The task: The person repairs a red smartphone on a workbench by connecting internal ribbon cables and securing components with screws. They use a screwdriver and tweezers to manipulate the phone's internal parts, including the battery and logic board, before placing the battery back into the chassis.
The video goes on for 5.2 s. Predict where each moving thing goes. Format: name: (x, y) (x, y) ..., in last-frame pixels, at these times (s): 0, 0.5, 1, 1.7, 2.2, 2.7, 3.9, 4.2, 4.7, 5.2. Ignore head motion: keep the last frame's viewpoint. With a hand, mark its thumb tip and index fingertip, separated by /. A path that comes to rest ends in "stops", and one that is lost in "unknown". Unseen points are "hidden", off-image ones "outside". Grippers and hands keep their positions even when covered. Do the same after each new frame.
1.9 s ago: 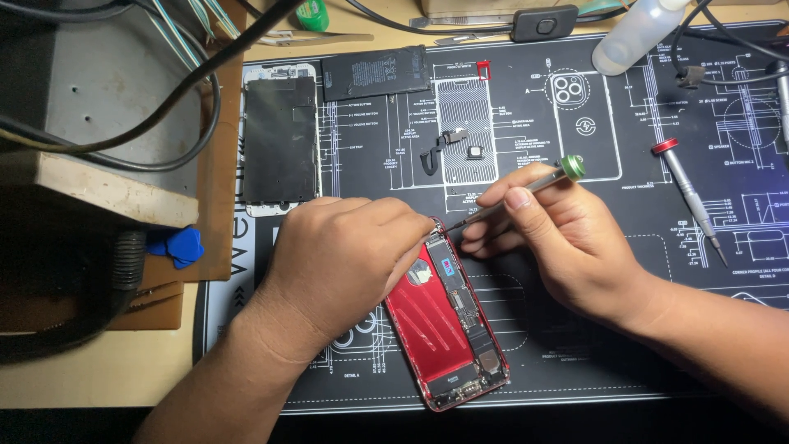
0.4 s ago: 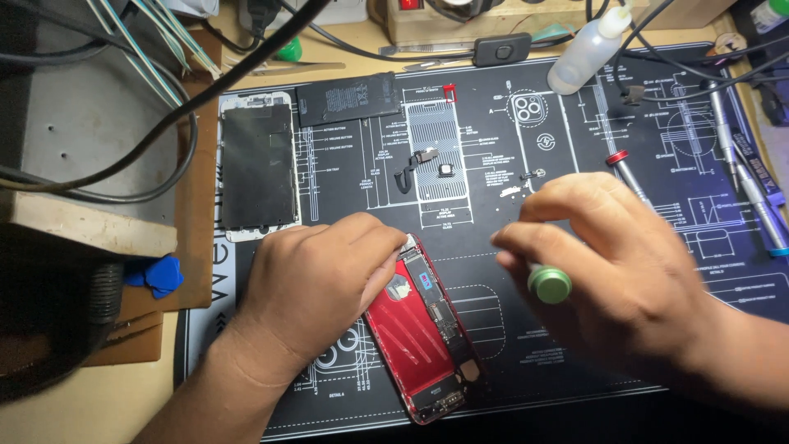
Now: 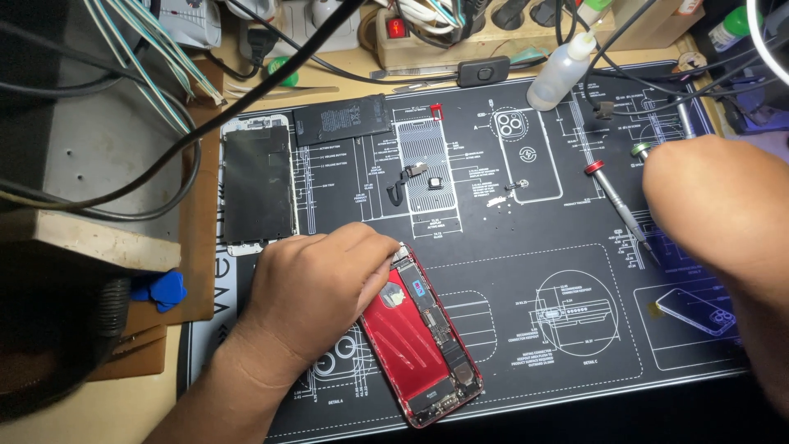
green-capped screwdriver: (651, 165) (661, 182) stops
black tweezers: hidden (716, 155) (716, 155) (720, 176) (718, 180) (699, 218) (470, 218) (465, 227) (468, 219) (475, 207)
blue-capped screwdriver: (733, 213) (733, 213) (733, 213) (733, 213) (709, 217) (692, 209) stops
left hand: (380, 255)/(384, 255) (382, 258)/(379, 261) (383, 253)/(388, 250) (384, 251)/(388, 250) (381, 252)/(388, 249) (379, 246)/(385, 248) (378, 251)/(374, 256) (378, 250)/(369, 261) (378, 252)/(374, 260) (380, 258)/(374, 270)
right hand: (713, 204)/(698, 216) (757, 204)/(770, 193) (738, 173)/(745, 184) (749, 219)/(763, 196) (727, 222)/(751, 190) (713, 292)/(697, 238) (435, 250)/(434, 234) (429, 254)/(429, 240) (433, 247)/(434, 238) (440, 237)/(441, 227)

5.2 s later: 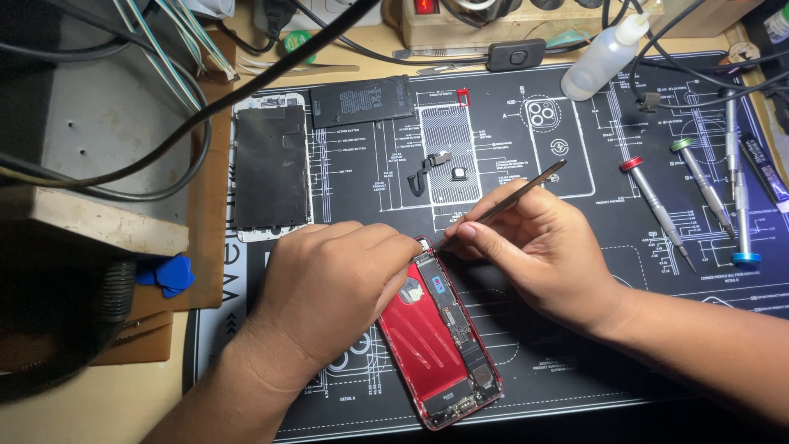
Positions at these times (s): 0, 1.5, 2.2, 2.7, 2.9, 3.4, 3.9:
black tweezers: (504, 203) (496, 196) (487, 195) (489, 198) (490, 198) (491, 198) (596, 181)
left hand: (400, 255)/(393, 267) (417, 250)/(417, 248) stops
right hand: (466, 235)/(467, 224) (458, 228)/(466, 217) (454, 225)/(465, 217) (453, 226)/(467, 221) (457, 225)/(468, 219) (457, 227)/(469, 221) (604, 218)/(601, 176)

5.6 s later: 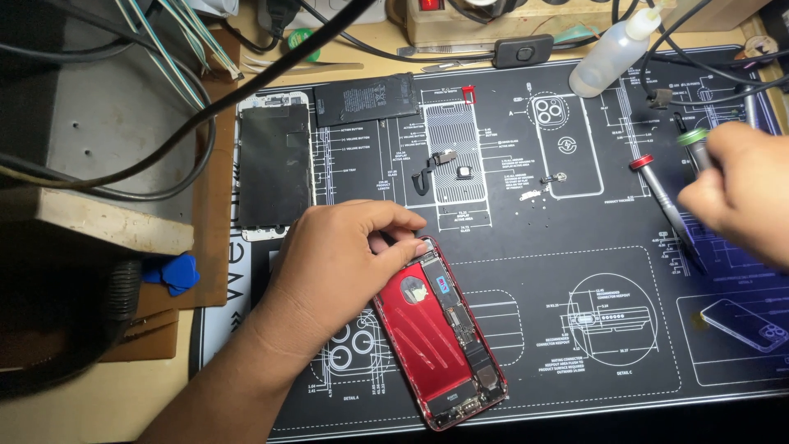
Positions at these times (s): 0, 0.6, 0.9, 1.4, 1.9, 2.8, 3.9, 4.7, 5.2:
green-capped screwdriver: (703, 158) (496, 222) (484, 232) (469, 241) (465, 236) (447, 235) (444, 259) (435, 263) (504, 277)
left hand: (422, 247)/(422, 228) (422, 247)/(425, 242) (420, 246)/(427, 242) (421, 247)/(428, 240) (422, 246)/(427, 242) stops
right hand: (705, 180)/(731, 184) (486, 255)/(495, 179) (476, 246)/(527, 200) (465, 258)/(502, 223) (465, 254)/(495, 213) (451, 254)/(467, 202) (446, 260)/(465, 233) (455, 265)/(462, 238) (500, 276)/(559, 261)

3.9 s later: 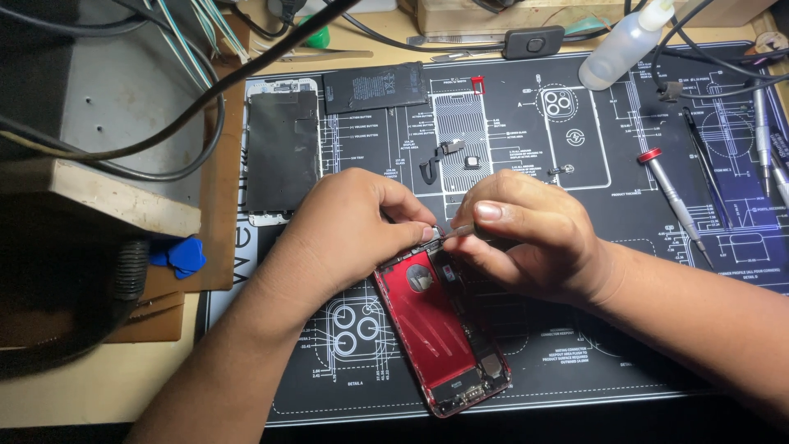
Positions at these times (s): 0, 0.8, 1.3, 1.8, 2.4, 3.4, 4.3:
red smartphone chassis: (443, 322) (442, 324) (443, 323) (440, 324) (439, 317) (475, 301) (484, 303)
green-capped screwdriver: (462, 231) (456, 230) (521, 241) (470, 328) (437, 314) (468, 301) (611, 114)
left hand: (430, 231)/(432, 229) (426, 234)/(429, 225) (420, 230)/(432, 226) (394, 231)/(418, 218) (398, 228)/(408, 215) (366, 171)/(375, 173) (407, 252)/(409, 255)
right hand: (457, 242)/(481, 210) (468, 244)/(479, 213) (513, 254)/(577, 233) (474, 350)/(496, 307) (434, 381)/(475, 324) (514, 338)/(510, 301) (623, 136)/(652, 147)

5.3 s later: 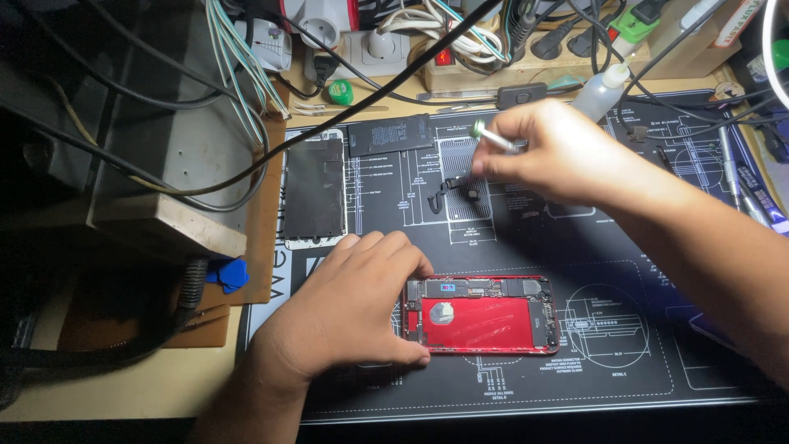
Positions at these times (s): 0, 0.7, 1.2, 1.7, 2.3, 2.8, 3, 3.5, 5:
green-capped screwdriver: (503, 142) (486, 238) (483, 240) (487, 263) (512, 268) (506, 269) (502, 269) (499, 263) (492, 267)
small red SIM tray: (470, 180) (459, 273) (460, 275) hidden hidden hidden hidden hidden hidden
left hand: (426, 365)/(425, 284) (428, 362)/(431, 288) (429, 362)/(428, 288) (430, 360)/(421, 287) (464, 328)/(466, 281) (467, 305)/(468, 306) (464, 306)/(462, 306) (460, 299)/(448, 303) (463, 304)/(454, 307)
right hand: (475, 168)/(483, 170) (463, 266)/(468, 269) (463, 268)/(470, 272) (485, 286)/(477, 291) (501, 306)/(506, 312) (488, 306)/(496, 314) (483, 306)/(497, 316) (479, 300)/(491, 308) (478, 306)/(502, 304)

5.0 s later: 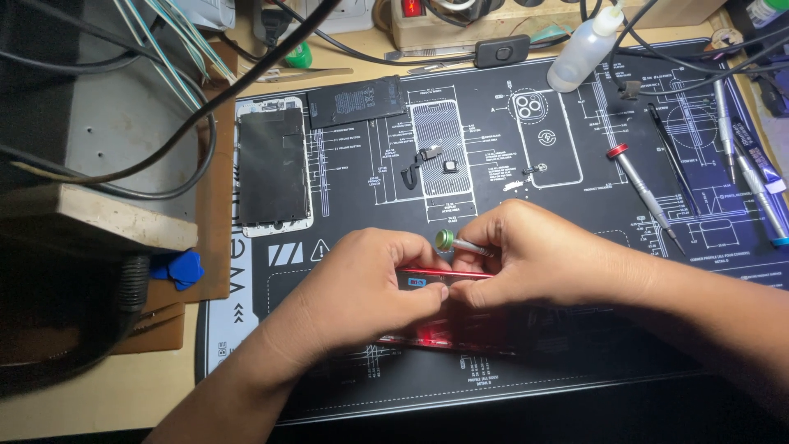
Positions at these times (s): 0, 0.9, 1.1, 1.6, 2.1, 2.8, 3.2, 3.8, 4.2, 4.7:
green-capped screwdriver: (473, 248) (479, 257) (479, 258) (471, 270) (472, 268) (471, 269) (470, 272) (478, 262) stops
left hand: (442, 292)/(433, 295) (434, 298)/(442, 294) (437, 295)/(442, 291) (438, 300)/(441, 300) (443, 301)/(441, 295) (441, 294)/(437, 296) (437, 301)/(437, 297) (429, 297)/(447, 288) (445, 293)/(449, 289) (401, 277)/(422, 263)
right hand: (460, 291)/(485, 288) (465, 296)/(502, 294) (464, 298)/(505, 293) (454, 302)/(511, 298) (465, 294)/(500, 303) (463, 298)/(502, 295) (479, 292)/(501, 301) (477, 281)/(507, 296) (478, 283)/(475, 288) (476, 278)/(466, 272)

